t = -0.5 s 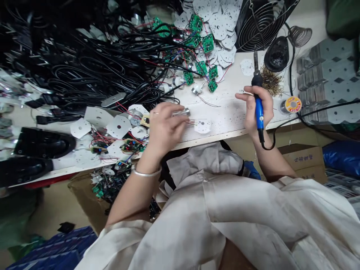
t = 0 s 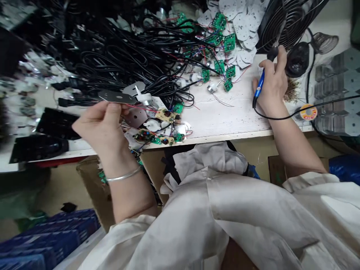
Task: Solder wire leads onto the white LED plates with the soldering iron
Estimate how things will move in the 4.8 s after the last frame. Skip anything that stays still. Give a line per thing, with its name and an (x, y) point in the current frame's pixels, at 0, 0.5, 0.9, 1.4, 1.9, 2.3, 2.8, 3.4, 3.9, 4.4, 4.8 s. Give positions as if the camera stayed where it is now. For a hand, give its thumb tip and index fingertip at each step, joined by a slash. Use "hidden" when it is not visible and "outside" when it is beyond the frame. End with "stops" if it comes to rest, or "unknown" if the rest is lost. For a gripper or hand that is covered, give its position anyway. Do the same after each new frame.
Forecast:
blue soldering iron: (264, 75) (351, 153) outside (302, 121) (303, 122) (302, 119) (303, 120) (303, 121) (302, 121) (305, 121) (310, 118)
white LED plate with red leads and circuit board: (117, 97) (139, 115) stops
black square fan: (286, 21) (286, 21) (286, 21) (286, 21) (296, 15) (296, 12) (316, 14) (296, 12) (302, 12) stops
left hand: (129, 112)/(129, 105) (162, 100)/(162, 72) (248, 83)/(246, 90) (276, 0)/(270, 10) outside outside outside outside outside (260, 68)/(263, 64) (249, 64)/(245, 60)
right hand: (256, 77)/(262, 66) (345, 142)/(323, 136) outside (300, 113)/(303, 106) (298, 115)/(302, 108) (298, 116)/(300, 110) (298, 116)/(301, 109) (298, 116)/(305, 108) (296, 116)/(301, 108) (303, 118)/(301, 111) (324, 108)/(311, 107)

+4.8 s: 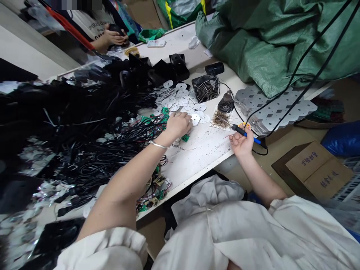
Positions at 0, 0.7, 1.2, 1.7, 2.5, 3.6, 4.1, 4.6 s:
blue soldering iron: (244, 133) (215, 145) (214, 137) (226, 125) (227, 130) (233, 137) (238, 134) (237, 137)
left hand: (191, 122)/(190, 120) (179, 150)/(181, 151) (167, 173)/(173, 167) (166, 169)/(171, 164) (165, 171)/(167, 163) (187, 187)/(188, 182) stops
right hand: (245, 125)/(240, 127) (212, 143)/(208, 141) (211, 139)/(206, 133) (226, 125)/(222, 123) (228, 127)/(221, 127) (229, 131)/(226, 130) (234, 127)/(230, 129) (236, 129)/(231, 131)

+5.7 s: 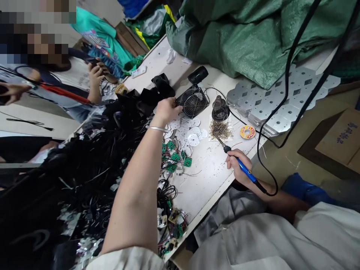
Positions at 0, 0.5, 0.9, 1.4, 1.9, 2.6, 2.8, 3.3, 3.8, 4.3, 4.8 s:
blue soldering iron: (237, 160) (235, 159) (236, 158) (235, 159) (235, 159) (235, 158) (235, 157) (235, 158) (235, 159) (236, 159) (215, 155)
left hand: (181, 107)/(178, 101) (186, 105)/(181, 96) (186, 113)/(186, 110) (194, 104)/(195, 107) (192, 106)/(193, 107) (191, 106)/(192, 105) (190, 108)/(191, 108) (194, 121)/(193, 123) (251, 184)/(250, 177) (189, 205)/(190, 202) (196, 176)/(198, 176)

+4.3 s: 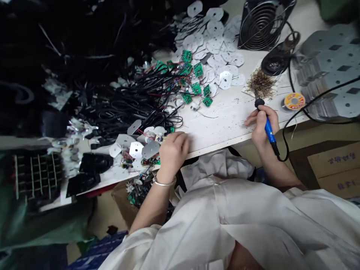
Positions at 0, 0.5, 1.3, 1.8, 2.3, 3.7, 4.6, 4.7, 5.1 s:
blue soldering iron: (265, 119) (244, 105) (225, 126) (238, 135) (242, 138) (247, 135) (241, 143) (240, 145) (242, 142)
white LED plate: (226, 79) (226, 79) (215, 125) stops
small motor with white cap and wire leads: (195, 106) (194, 104) (198, 113) (202, 118) stops
left hand: (191, 139)/(190, 137) (205, 118)/(206, 120) (203, 126)/(204, 125) (205, 128)/(207, 129) (207, 131)/(209, 133) (207, 132)/(209, 133) (217, 139)/(217, 139) (216, 136)/(217, 135) (213, 136)/(214, 134)
right hand: (260, 113)/(256, 108) (234, 101)/(231, 95) (218, 134)/(214, 123) (237, 140)/(229, 128) (235, 133)/(230, 134) (243, 128)/(236, 131) (236, 142)/(231, 139) (234, 145)/(229, 141) (236, 138)/(232, 137)

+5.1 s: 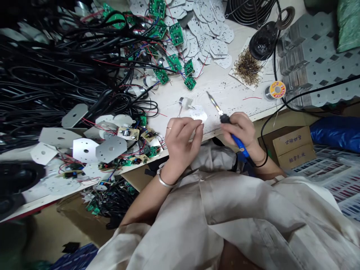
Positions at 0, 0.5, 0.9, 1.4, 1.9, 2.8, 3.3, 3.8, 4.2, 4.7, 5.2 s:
blue soldering iron: (233, 133) (264, 109) (264, 107) (273, 108) (280, 98) (279, 98) (278, 105) (239, 140) (228, 148) (220, 151) (217, 151)
left hand: (201, 127)/(204, 126) (219, 145)/(221, 143) (220, 144)/(220, 144) (219, 144)/(221, 143) (219, 145)/(220, 144) (219, 145)/(220, 144) (219, 148)/(221, 148) (214, 141)/(215, 137) (205, 143)/(206, 134) (205, 142)/(200, 136) (200, 144)/(196, 134)
right hand: (226, 129)/(221, 128) (261, 95)/(255, 95) (262, 92)/(255, 95) (278, 93)/(265, 97) (286, 82)/(271, 89) (283, 86)/(273, 89) (282, 86)/(267, 92) (225, 137)/(233, 137) (217, 145)/(214, 149) (210, 151)/(204, 155) (207, 151)/(201, 155)

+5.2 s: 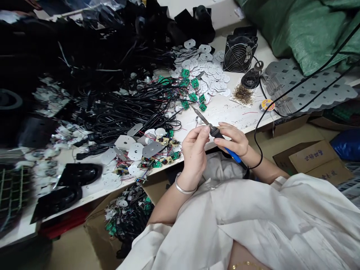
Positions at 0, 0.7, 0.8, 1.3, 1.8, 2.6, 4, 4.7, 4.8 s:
blue soldering iron: (223, 143) (242, 130) (240, 128) (222, 130) (221, 131) (236, 130) (236, 127) (239, 125) (239, 124)
left hand: (209, 127)/(207, 129) (179, 140)/(180, 140) (168, 144)/(170, 143) (198, 135)/(201, 135) (203, 130)/(204, 131) (204, 133)/(205, 135) stops
right hand: (216, 144)/(211, 145) (230, 130)/(232, 123) (234, 126)/(233, 120) (217, 130)/(214, 124) (216, 131)/(214, 125) (230, 127)/(227, 127) (230, 120)/(228, 128) (233, 118)/(231, 125) (234, 118)/(232, 125)

